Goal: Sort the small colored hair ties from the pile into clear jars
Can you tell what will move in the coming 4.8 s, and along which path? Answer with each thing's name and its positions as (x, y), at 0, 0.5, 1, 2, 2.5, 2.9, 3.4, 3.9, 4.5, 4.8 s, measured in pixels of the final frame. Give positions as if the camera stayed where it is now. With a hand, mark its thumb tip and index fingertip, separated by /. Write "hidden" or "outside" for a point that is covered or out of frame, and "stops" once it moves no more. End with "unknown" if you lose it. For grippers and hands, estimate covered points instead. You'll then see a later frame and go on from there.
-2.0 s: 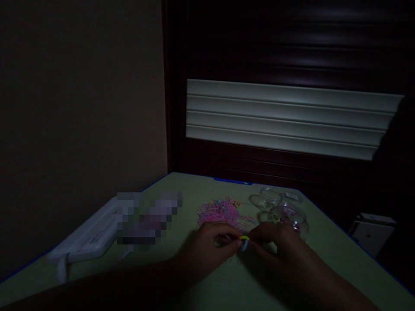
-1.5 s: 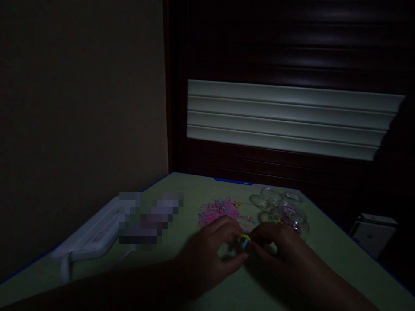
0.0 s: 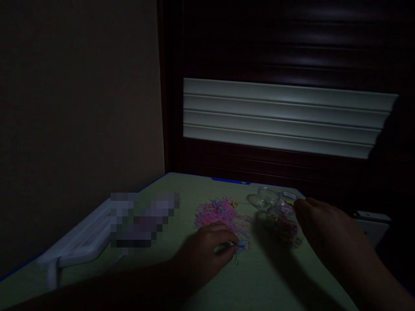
left hand: (235, 248)/(241, 248) (234, 247)/(240, 246) (235, 245)/(241, 245) (238, 249)/(243, 249) (238, 247)/(242, 250) (237, 246)/(242, 251) (237, 247)/(241, 251) (235, 240)/(239, 244) (239, 201)/(238, 197) (239, 199)/(238, 194)
right hand: (302, 214)/(298, 220) (308, 219)/(298, 220) (271, 222)/(262, 220) (258, 247)/(246, 254) (264, 242)/(251, 243) unknown

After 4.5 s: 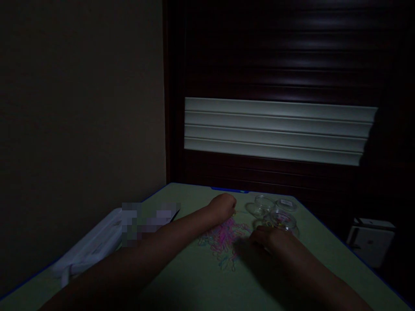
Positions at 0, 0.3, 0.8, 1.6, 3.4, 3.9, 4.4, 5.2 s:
right hand: (260, 249)/(255, 255) (262, 249)/(258, 255) (262, 249)/(257, 256) (258, 238)/(252, 244) (292, 222)/(280, 217) (255, 247)/(251, 257) (258, 246)/(254, 255) (256, 233)/(248, 233)

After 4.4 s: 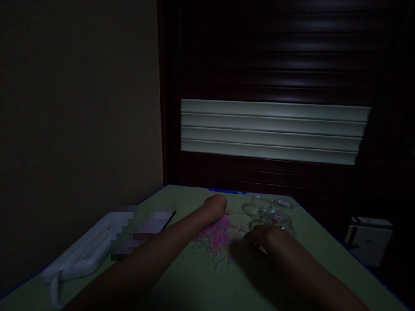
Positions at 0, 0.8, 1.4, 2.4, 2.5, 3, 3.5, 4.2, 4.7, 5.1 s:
pink hair tie: hidden (235, 234) (240, 241) hidden hidden hidden hidden hidden hidden hidden
yellow hair tie: hidden (227, 212) (227, 212) (227, 212) (227, 212) hidden hidden (234, 225) (236, 238) (238, 238)
left hand: (229, 210)/(228, 205) (231, 235)/(235, 238) (237, 244)/(242, 247) (234, 239)/(238, 242) (233, 233)/(237, 236) (233, 206)/(233, 201) unknown
right hand: (253, 247)/(249, 256) (251, 235)/(243, 234) (250, 244)/(244, 253) (274, 220)/(264, 217) (266, 227)/(256, 226) (255, 248)/(253, 259) (256, 250)/(251, 258) (257, 241)/(250, 247) (249, 241)/(243, 246) (247, 244)/(240, 246)

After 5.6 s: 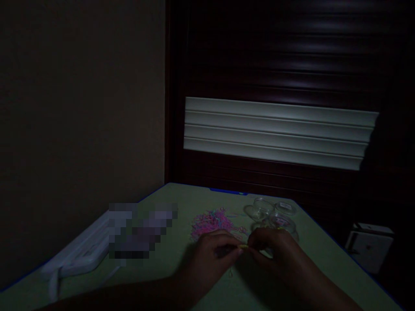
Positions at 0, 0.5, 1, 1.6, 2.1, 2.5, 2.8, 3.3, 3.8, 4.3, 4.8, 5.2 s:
yellow hair tie: (243, 246) (250, 238) hidden hidden hidden hidden hidden hidden hidden hidden hidden hidden
left hand: (241, 250)/(246, 251) (239, 245)/(242, 247) (239, 245)/(242, 251) (237, 246)/(241, 251) (234, 243)/(236, 249) (211, 205)/(212, 208) (216, 208)/(217, 203) unknown
right hand: (253, 250)/(247, 254) (261, 239)/(255, 243) (297, 228)/(286, 227) (264, 233)/(255, 235) (257, 253)/(255, 265) (260, 256)/(256, 268) (255, 255)/(253, 263) (253, 255)/(257, 268) (254, 255)/(256, 271) (252, 254)/(255, 266) (242, 243)/(246, 258) (232, 231)/(231, 244)

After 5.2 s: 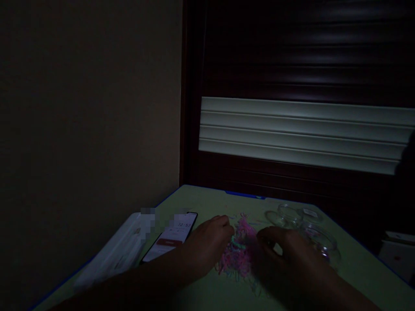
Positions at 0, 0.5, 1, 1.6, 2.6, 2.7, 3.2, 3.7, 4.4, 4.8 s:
blue hair tie: hidden hidden hidden hidden (259, 253) (263, 247) (308, 222) hidden hidden hidden
left hand: (228, 240)/(232, 247) (232, 252)/(235, 259) (235, 254)/(238, 256) (233, 236)/(237, 242) (249, 251)/(250, 258) (245, 247)/(248, 256) (238, 247)/(244, 254) (239, 247)/(242, 255) (257, 252)/(259, 243) (248, 244)/(252, 250)
right hand: (267, 243)/(266, 258) (269, 252)/(271, 268) (265, 261)/(269, 273) (266, 262)/(269, 272) (267, 253)/(258, 260) (273, 251)/(263, 255) (320, 228)/(314, 230) (335, 237)/(325, 238) (280, 243)/(270, 242) (276, 249)/(266, 248)

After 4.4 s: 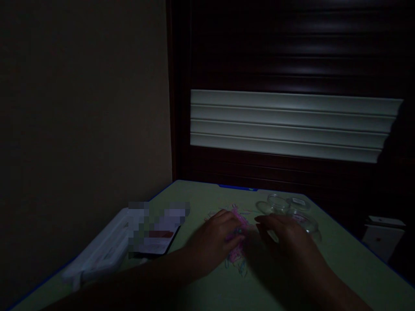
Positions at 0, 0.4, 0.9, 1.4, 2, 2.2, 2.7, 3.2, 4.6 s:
left hand: (243, 238)/(246, 230) (235, 232)/(239, 237) (229, 222)/(234, 223) (237, 232)/(241, 235) (233, 233)/(239, 235) (232, 230)/(237, 234) (231, 231)/(236, 234) (231, 229)/(236, 233) (219, 235)/(221, 243)
right hand: (264, 229)/(255, 229) (260, 234)/(252, 234) (259, 235)/(250, 231) (249, 243)/(243, 235) (258, 237)/(253, 240) (284, 219)/(277, 222) (320, 223)/(308, 223) (276, 225)/(266, 222) (254, 246)/(258, 260)

